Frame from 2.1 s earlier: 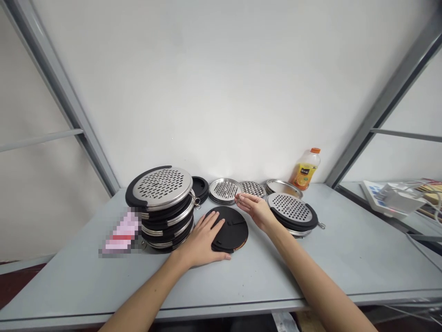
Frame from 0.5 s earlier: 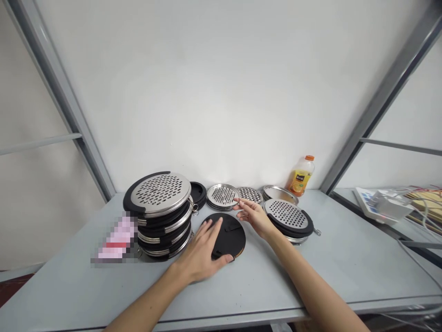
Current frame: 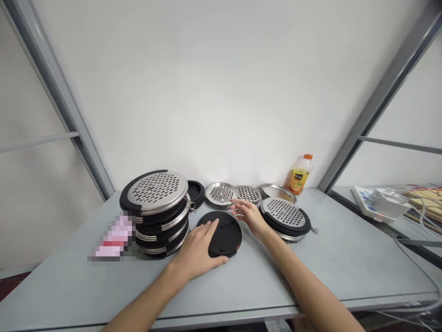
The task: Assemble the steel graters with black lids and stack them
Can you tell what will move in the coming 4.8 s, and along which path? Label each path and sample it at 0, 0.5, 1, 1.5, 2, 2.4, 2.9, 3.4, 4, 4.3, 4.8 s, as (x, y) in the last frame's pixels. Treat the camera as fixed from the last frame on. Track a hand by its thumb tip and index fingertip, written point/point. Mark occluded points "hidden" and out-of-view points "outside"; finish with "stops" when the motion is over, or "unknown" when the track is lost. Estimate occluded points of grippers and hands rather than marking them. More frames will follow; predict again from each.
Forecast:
round steel grater with black lid: (220, 234) (217, 233) (226, 243) (226, 239) (225, 243) (227, 248) (226, 248) (227, 248) (227, 248) (226, 252) (226, 243)
small metal hook clip: (233, 203) (233, 204) (227, 207) (225, 210) (219, 217) (218, 220) (218, 218) (219, 217) (220, 218) (218, 221) (220, 214)
left hand: (225, 260)/(220, 220) (218, 240)/(218, 225) (226, 231)/(225, 229) (219, 229)/(222, 213) (216, 223)/(217, 210) (214, 224)/(218, 217) (214, 220)/(218, 220) (221, 226)/(218, 216) (226, 240)/(220, 216) (224, 244)/(220, 222) (227, 240)/(219, 213)
right hand: (235, 204)/(232, 200) (233, 204)/(231, 201) (228, 209)/(225, 208) (227, 211)/(224, 208) (224, 216)/(220, 215) (225, 220)/(218, 220) (225, 219)/(218, 220) (226, 218)/(219, 217) (227, 218)/(218, 217) (226, 220)/(216, 220) (226, 217)/(218, 213)

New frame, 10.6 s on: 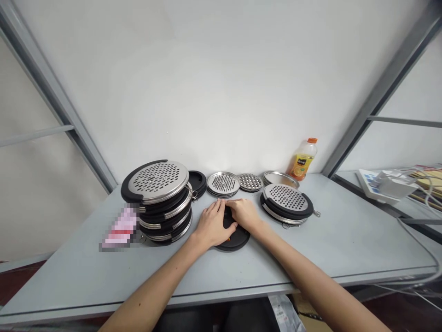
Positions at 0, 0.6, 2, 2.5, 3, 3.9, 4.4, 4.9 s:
right hand: (232, 207)/(223, 205) (233, 207)/(224, 206) (234, 203)/(226, 202) (231, 201)/(226, 201) (232, 201)/(227, 202) (234, 203)/(227, 201) (235, 202)/(226, 202) (236, 198)/(230, 195)

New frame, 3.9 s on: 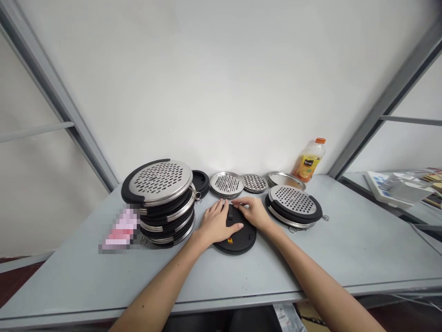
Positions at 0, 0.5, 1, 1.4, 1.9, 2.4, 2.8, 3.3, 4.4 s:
round steel grater with black lid: (234, 230) (234, 230) (234, 229) (232, 229) (233, 216) (233, 209) (236, 208) (235, 210) (241, 214)
small metal hook clip: (231, 202) (232, 203) (233, 201) (237, 199) hidden hidden hidden (255, 223) (268, 214)
left hand: (241, 224)/(228, 200) (240, 223)/(230, 201) (241, 224)/(230, 201) (238, 262)/(244, 221) (229, 224)/(234, 209) (222, 221)/(216, 196) (226, 226)/(239, 213) (224, 220)/(228, 207) (237, 238)/(236, 211)
right hand: (238, 205)/(230, 203) (239, 203)/(230, 204) (239, 200)/(233, 197) (241, 197)/(236, 192) (251, 187)/(234, 193) (244, 198)/(236, 193) (245, 192)/(234, 197) (269, 184)/(244, 188) (269, 182)/(252, 202)

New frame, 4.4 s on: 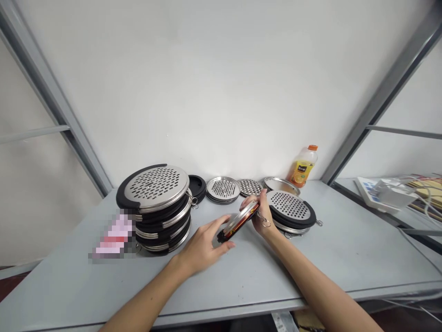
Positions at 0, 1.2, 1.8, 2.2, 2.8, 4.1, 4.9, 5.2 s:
round steel grater with black lid: (238, 220) (253, 229) (240, 222) (229, 218) (225, 213) (233, 218) (226, 208) (231, 211)
small metal hook clip: (264, 221) hidden (261, 229) (250, 222) (248, 214) (258, 225) (251, 207) (257, 217)
left hand: (234, 246)/(232, 217) (240, 262)/(244, 226) (236, 246)/(233, 214) (225, 231)/(227, 216) (221, 221)/(219, 215) (227, 239)/(230, 219) (206, 218)/(208, 205) (216, 223)/(216, 211)
right hand: (265, 189)/(248, 208) (266, 186)/(264, 210) (262, 191)/(254, 208) (246, 193)/(236, 202) (243, 194)/(235, 201) (263, 186)/(248, 192) (237, 215)/(236, 206) (240, 216)/(235, 204)

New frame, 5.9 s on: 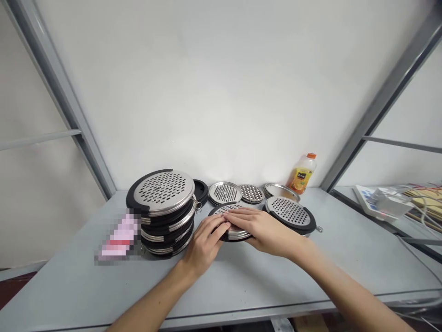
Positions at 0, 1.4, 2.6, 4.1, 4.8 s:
round steel grater with black lid: (233, 222) (286, 202) (288, 204) (292, 208) (292, 208)
left hand: (219, 234)/(232, 224) (228, 239)/(232, 223) (227, 241)/(231, 235) (226, 236)/(224, 220) (226, 236)/(225, 221)
right hand: (246, 234)/(218, 217) (291, 215)/(279, 199) (277, 217)/(277, 204) (232, 228)/(227, 218) (232, 228)/(227, 217)

